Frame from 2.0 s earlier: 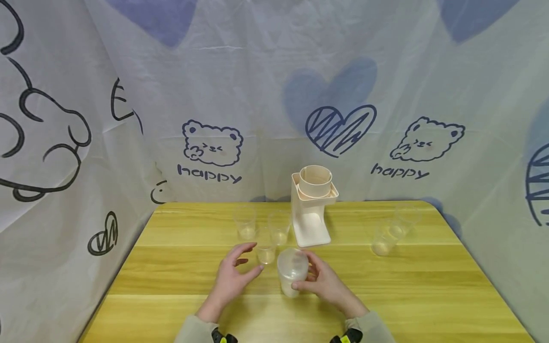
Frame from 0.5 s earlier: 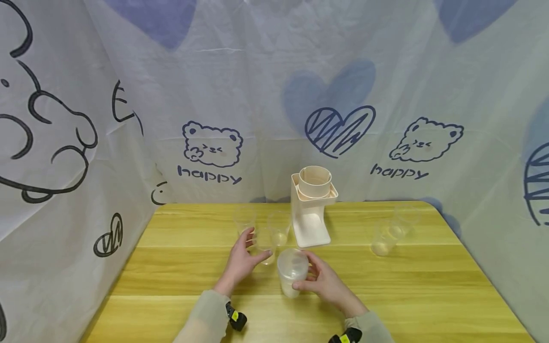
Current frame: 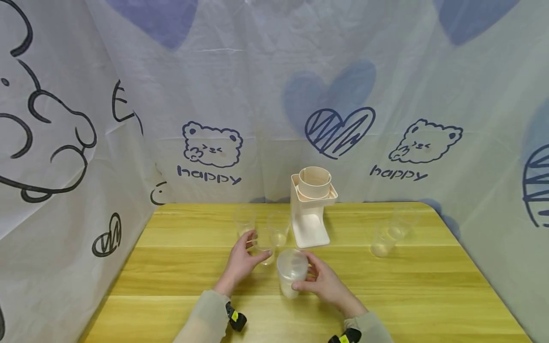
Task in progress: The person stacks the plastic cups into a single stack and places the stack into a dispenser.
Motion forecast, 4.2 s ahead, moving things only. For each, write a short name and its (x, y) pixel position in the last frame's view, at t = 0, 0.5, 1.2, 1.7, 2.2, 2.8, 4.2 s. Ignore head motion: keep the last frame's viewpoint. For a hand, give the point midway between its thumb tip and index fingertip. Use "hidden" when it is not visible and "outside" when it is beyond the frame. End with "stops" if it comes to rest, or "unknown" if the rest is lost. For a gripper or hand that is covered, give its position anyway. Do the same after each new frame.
clear plastic cup: (265, 250) (264, 249) (260, 249) (261, 245) (260, 237) (273, 236) (290, 258)
left hand: (262, 236) (263, 237) (261, 236) (259, 233) (256, 227) (267, 225) (285, 248)

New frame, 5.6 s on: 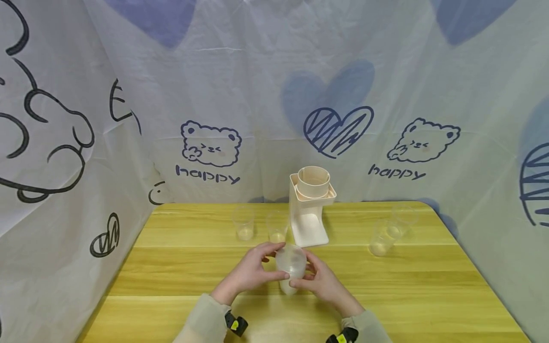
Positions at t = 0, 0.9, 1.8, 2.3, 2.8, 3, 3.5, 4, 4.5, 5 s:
left hand: (285, 254) (270, 237) (269, 224) (273, 219) (275, 217) (275, 218) (277, 219) (277, 219) (279, 217) (280, 214)

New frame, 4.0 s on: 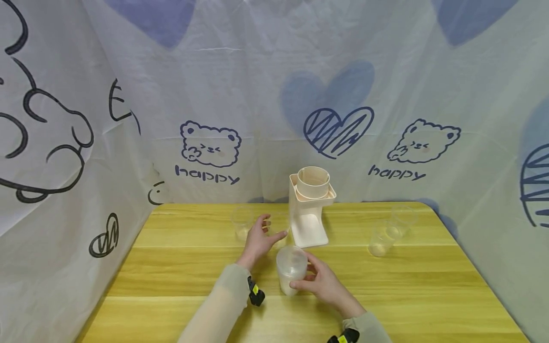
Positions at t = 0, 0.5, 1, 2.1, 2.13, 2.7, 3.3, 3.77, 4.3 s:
clear plastic cup: (278, 232) (279, 230) (280, 227) (289, 239) (289, 240) (290, 249) (290, 255) (291, 260) (291, 261)
left hand: (276, 220) (279, 218) (280, 215) (288, 225) (288, 226) (289, 238) (288, 244) (288, 252) (288, 252)

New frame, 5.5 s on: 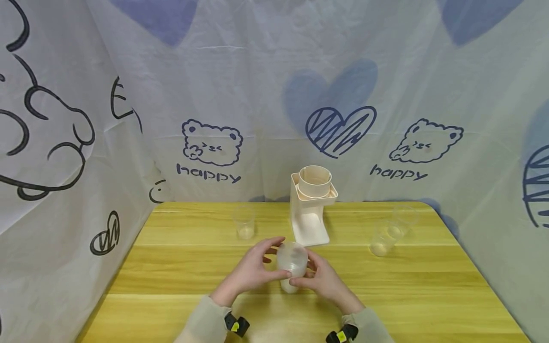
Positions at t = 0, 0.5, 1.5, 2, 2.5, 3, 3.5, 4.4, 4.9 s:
clear plastic cup: (245, 225) (245, 225) (245, 225) (245, 225) (245, 225) (245, 225) (246, 223) (258, 224) (269, 222)
left hand: (285, 250) (264, 237) (236, 214) (238, 213) (241, 213) (242, 212) (243, 213) (258, 212) (266, 212)

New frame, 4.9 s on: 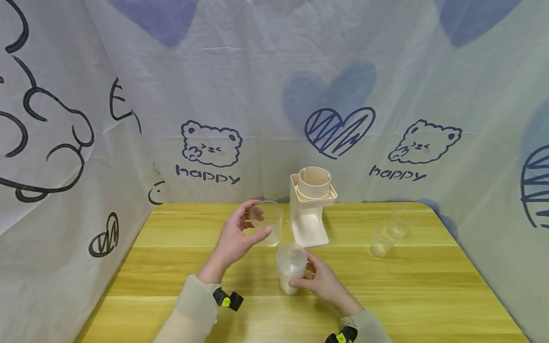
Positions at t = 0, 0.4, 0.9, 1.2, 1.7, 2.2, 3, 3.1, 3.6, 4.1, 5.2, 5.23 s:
clear plastic cup: (269, 223) (280, 232) (288, 242) (288, 246) (289, 251) (290, 255) (291, 259) stops
left hand: (265, 213) (276, 222) (285, 232) (285, 237) (286, 242) (287, 244) (286, 251) (286, 251) (286, 251) (288, 255) stops
right hand: (288, 259) (289, 259) (289, 259) (288, 259) (288, 259) (288, 259) (288, 259) (288, 259) (288, 260) (292, 262) (298, 265) (299, 265)

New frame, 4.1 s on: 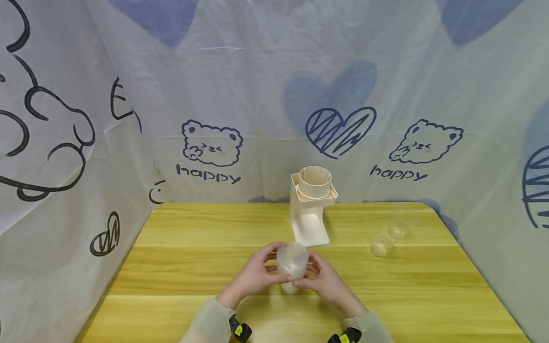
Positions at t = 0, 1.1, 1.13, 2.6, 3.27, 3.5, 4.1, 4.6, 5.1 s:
right hand: (292, 262) (299, 265) (299, 264) (378, 233) (388, 229) (386, 228) (382, 227) (382, 228) (376, 222)

